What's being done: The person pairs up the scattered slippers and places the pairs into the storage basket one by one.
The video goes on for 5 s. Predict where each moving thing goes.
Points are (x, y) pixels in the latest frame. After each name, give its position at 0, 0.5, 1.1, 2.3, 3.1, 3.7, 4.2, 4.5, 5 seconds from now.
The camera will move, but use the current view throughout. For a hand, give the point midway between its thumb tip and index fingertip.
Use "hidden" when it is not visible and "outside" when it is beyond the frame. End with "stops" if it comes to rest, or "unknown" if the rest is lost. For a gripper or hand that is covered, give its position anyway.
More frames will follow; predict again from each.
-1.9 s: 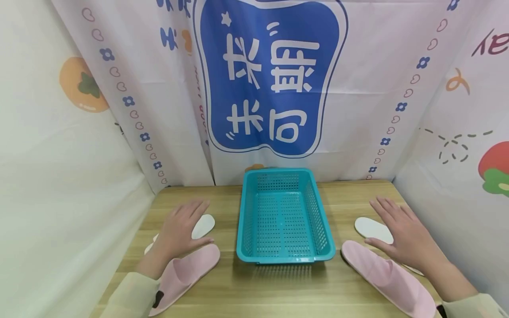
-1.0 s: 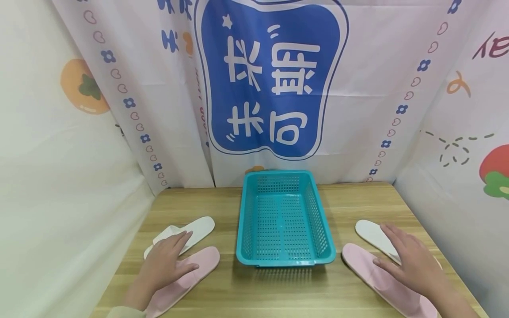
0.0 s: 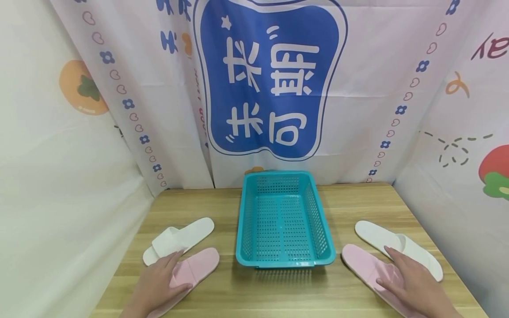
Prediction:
pink slipper: (181, 282) (181, 282) (181, 282) (181, 278) (182, 278) (181, 276) (181, 270) (180, 266) (180, 261)
pink slipper: (387, 281) (387, 281) (387, 281) (386, 280) (386, 280) (389, 274) (391, 269) (392, 265) (393, 259)
left hand: (181, 267) (180, 271) (179, 274) (174, 278) (174, 277) (174, 276) (174, 271) (172, 268) (172, 262)
right hand: (373, 264) (373, 273) (373, 277) (380, 283) (380, 283) (381, 278) (384, 273) (387, 270) (388, 262)

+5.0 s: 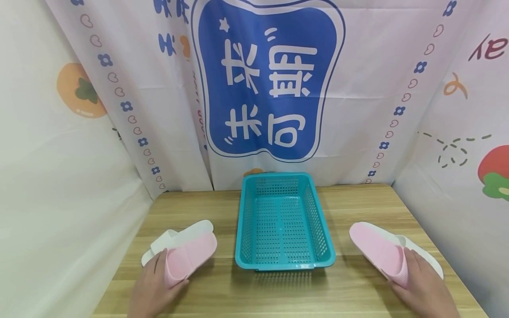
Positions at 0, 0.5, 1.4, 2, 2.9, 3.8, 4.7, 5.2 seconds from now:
pink slipper: (179, 264) (180, 257) (181, 247) (185, 240) (190, 233) (195, 228) (205, 220) (209, 218)
pink slipper: (393, 261) (394, 256) (394, 246) (392, 240) (389, 232) (386, 226) (383, 222) (380, 220)
left hand: (171, 265) (170, 259) (172, 248) (174, 242) (181, 235) (185, 229) (196, 220) (199, 219)
right hand: (389, 264) (388, 258) (390, 249) (388, 243) (387, 235) (385, 231) (381, 227) (380, 224)

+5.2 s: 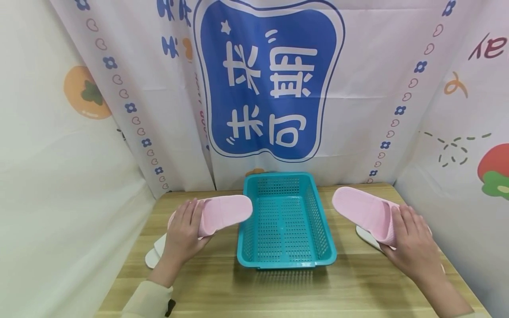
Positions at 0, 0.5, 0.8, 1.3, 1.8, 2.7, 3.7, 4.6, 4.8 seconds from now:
pink slipper: (211, 216) (213, 216) (215, 215) (220, 214) (226, 214) (232, 213) (238, 211) (243, 211) (244, 211)
pink slipper: (380, 218) (377, 217) (375, 217) (369, 216) (364, 216) (353, 213) (344, 213) (337, 213) (335, 213)
left hand: (201, 217) (204, 217) (206, 216) (211, 215) (216, 215) (223, 213) (229, 212) (234, 213) (235, 212)
right hand: (380, 223) (376, 221) (374, 221) (366, 221) (362, 220) (353, 218) (345, 217) (336, 217) (335, 217)

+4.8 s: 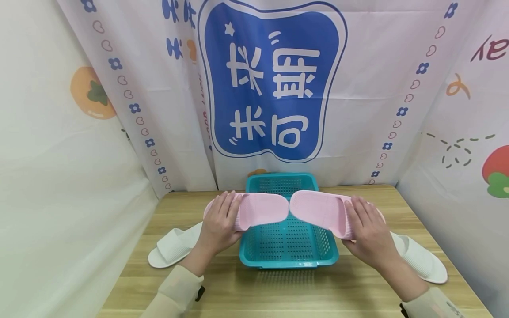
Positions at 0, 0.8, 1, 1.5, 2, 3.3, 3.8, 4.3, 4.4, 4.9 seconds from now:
pink slipper: (247, 210) (251, 211) (252, 211) (255, 211) (258, 211) (263, 212) (266, 213) (269, 215) (269, 215) (273, 216)
pink slipper: (337, 213) (332, 213) (330, 213) (325, 214) (321, 215) (312, 217) (310, 218) (308, 218) stops
left hand: (238, 212) (243, 212) (244, 212) (248, 212) (251, 213) (259, 215) (262, 215) (265, 216) stops
right hand: (337, 217) (332, 220) (330, 220) (325, 222) (322, 222) (311, 224) (309, 223) (308, 222) stops

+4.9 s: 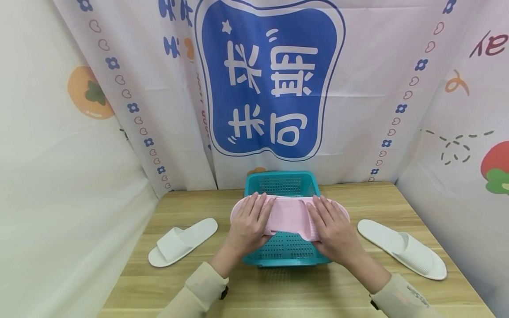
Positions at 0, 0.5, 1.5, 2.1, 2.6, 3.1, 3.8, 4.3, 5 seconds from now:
pink slipper: (272, 215) (274, 215) (279, 215) (280, 216) (280, 216) (281, 216) (280, 217) (280, 217) (282, 221)

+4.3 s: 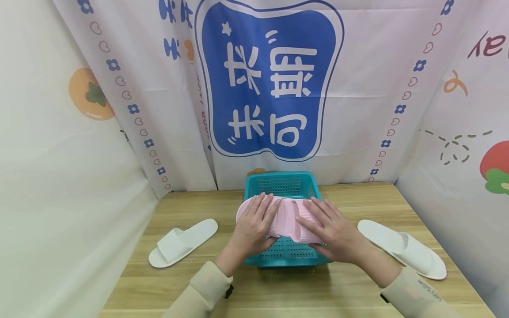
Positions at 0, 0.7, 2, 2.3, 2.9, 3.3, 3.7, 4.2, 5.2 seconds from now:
pink slipper: (280, 217) (282, 221) (282, 221) (283, 218) (286, 210) (289, 207) (290, 206) (291, 205) (291, 196)
pink slipper: (297, 220) (299, 224) (298, 225) (300, 223) (301, 218) (303, 214) (304, 213) (305, 213) (304, 206)
left hand: (273, 218) (275, 222) (274, 222) (272, 223) (260, 221) (251, 223) (244, 227) (241, 231) (241, 233)
right hand: (297, 232) (299, 240) (299, 239) (299, 237) (303, 231) (306, 227) (306, 226) (306, 226) (304, 218)

